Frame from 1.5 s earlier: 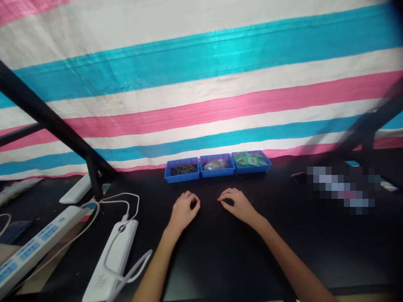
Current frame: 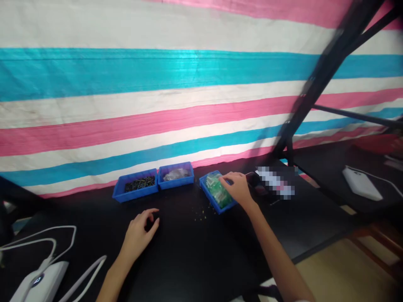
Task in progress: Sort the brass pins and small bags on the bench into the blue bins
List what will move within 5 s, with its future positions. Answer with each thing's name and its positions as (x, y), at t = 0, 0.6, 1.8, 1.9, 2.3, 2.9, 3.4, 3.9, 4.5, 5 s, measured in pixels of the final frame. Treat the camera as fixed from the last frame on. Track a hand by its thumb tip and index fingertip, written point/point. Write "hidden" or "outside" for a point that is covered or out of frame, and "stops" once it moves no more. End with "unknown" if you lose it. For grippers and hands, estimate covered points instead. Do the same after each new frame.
blue plastic bin: (218, 192) (221, 195) (208, 191) (207, 189) (209, 192) (209, 192) (208, 192) (201, 197) (222, 166) (211, 168)
bunch of small green bags: (219, 190) (221, 195) (195, 205) (194, 204) (199, 211) stops
single brass pin: hidden hidden (278, 260) (278, 260) (277, 258) (220, 188) (220, 192) (219, 199) stops
left hand: (159, 220)/(160, 212) (222, 200)/(217, 182) (190, 214)/(187, 194) (184, 209)/(183, 191) (185, 205)/(183, 191) (186, 207)/(186, 196) (197, 212)/(190, 198) (189, 211)/(183, 198) (185, 208)/(185, 202) (187, 208)/(187, 202)
right hand: (222, 179)/(221, 183) (226, 185)/(226, 181) (206, 208)/(214, 184) (203, 210)/(215, 182) (282, 257)/(269, 236) (225, 189)/(221, 182) (207, 210)/(212, 185) (211, 215)/(204, 193) (231, 163)/(235, 155) (225, 156)/(221, 160)

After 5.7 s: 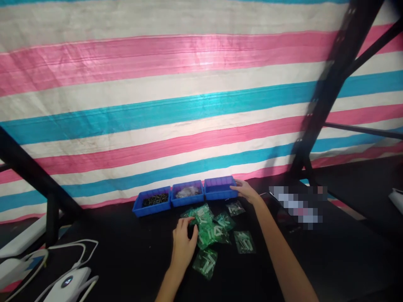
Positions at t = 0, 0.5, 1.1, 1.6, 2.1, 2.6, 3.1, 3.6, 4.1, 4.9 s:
right hand: (230, 186)/(230, 180) (230, 183)/(230, 173) (230, 200)/(235, 197) (228, 199)/(234, 195) (231, 195)/(234, 195) (227, 200)/(230, 202) (220, 201)/(226, 204) (221, 195)/(222, 192) (220, 199)/(221, 191) (216, 210)/(214, 207)

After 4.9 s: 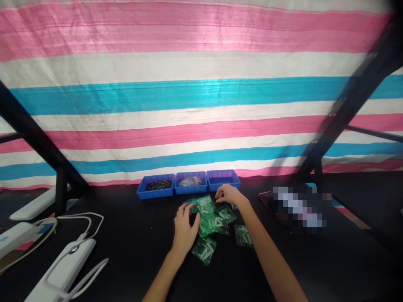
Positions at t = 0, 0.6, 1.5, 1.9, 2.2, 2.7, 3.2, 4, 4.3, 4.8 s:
blue plastic bin: (191, 183) (191, 183) (191, 183) (191, 183) (191, 183) (188, 185) (159, 236) (192, 228) (194, 228) (187, 223)
bunch of small green bags: (211, 219) (211, 219) (211, 219) (224, 224) (219, 230) stops
bunch of small clear bags: (190, 181) (190, 181) (190, 181) (190, 181) (190, 181) (186, 184) (152, 235) (175, 234) (175, 231) (151, 249)
single brass pin: (219, 200) (225, 189) (240, 188) hidden hidden hidden hidden hidden hidden hidden
left hand: (197, 214)/(196, 205) (198, 214)/(196, 205) (204, 220)/(197, 204) (217, 227)/(210, 209) (204, 235)/(199, 215) outside/(218, 271) unknown
right hand: (218, 202)/(216, 199) (224, 186)/(220, 185) (246, 185)/(245, 184) (235, 208)/(236, 201) (217, 200)/(214, 189) (192, 191)/(191, 189) (160, 248)/(155, 249) (198, 239)/(204, 227) (202, 234)/(208, 218) (187, 248)/(191, 226)

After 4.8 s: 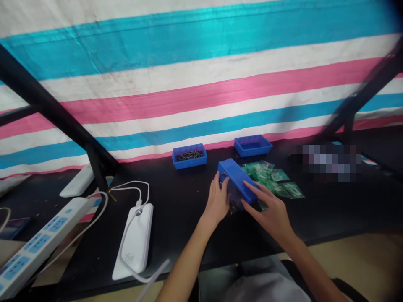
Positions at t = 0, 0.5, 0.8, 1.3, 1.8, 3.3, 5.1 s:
blue plastic bin: (239, 180) (246, 177) (244, 154) (224, 153) (221, 149) (224, 151) (224, 151)
blue plastic bin: (190, 156) (190, 156) (190, 156) (190, 156) (190, 156) (213, 194) (212, 184)
bunch of small clear bags: (235, 198) (240, 190) stops
bunch of brass pins: (190, 155) (190, 155) (190, 155) (190, 155) (190, 155) (215, 195) hidden
left hand: (228, 194)/(229, 177) (214, 188)/(222, 179) (213, 183)/(217, 179) (210, 182)/(215, 178) (209, 179)/(213, 176) (224, 215)/(229, 217) unknown
right hand: (246, 200)/(246, 183) (253, 193)/(250, 181) (260, 145)/(256, 137) (226, 149)/(224, 141) (225, 154)/(220, 152) (231, 191)/(231, 179) (221, 207)/(222, 193)

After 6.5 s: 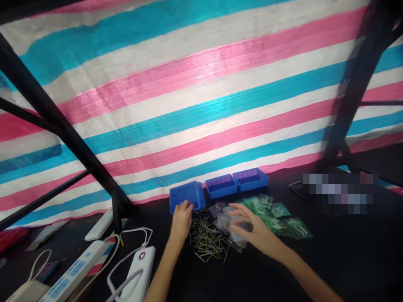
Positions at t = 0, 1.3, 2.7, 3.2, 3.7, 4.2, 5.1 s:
left hand: (191, 210)/(196, 208) (211, 194)/(217, 190) (203, 195)/(207, 194) (204, 196)/(206, 193) (236, 216)/(240, 215) (233, 211)/(231, 206) (208, 206)/(205, 202)
right hand: (234, 225)/(230, 205) (249, 193)/(246, 181) (254, 191)/(254, 181) (255, 192)/(253, 181) (254, 212)/(250, 197) (244, 202)/(240, 190) (244, 197)/(244, 198)

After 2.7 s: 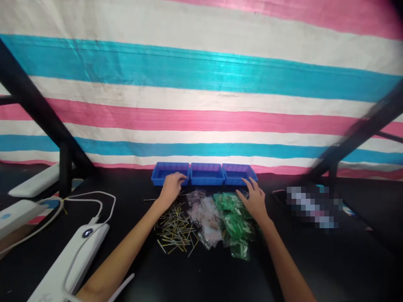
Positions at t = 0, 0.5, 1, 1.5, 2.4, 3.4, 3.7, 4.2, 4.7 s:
small green bag: hidden hidden hidden (224, 199) (225, 200) (234, 174) stops
left hand: (183, 179)/(188, 179) (185, 181)/(188, 178) (216, 215)/(220, 214) (215, 208)/(213, 202) (186, 195)/(184, 190) (175, 194)/(173, 195) (181, 196)/(180, 196) (182, 194)/(184, 194) (192, 204)/(196, 198)
right hand: (239, 190)/(243, 180) (240, 191)/(241, 179) (234, 212)/(234, 195) (230, 203)/(228, 187) (230, 195)/(229, 195) (241, 187)/(241, 181) (235, 191)/(235, 187) (226, 202)/(228, 194) (226, 203)/(228, 195)

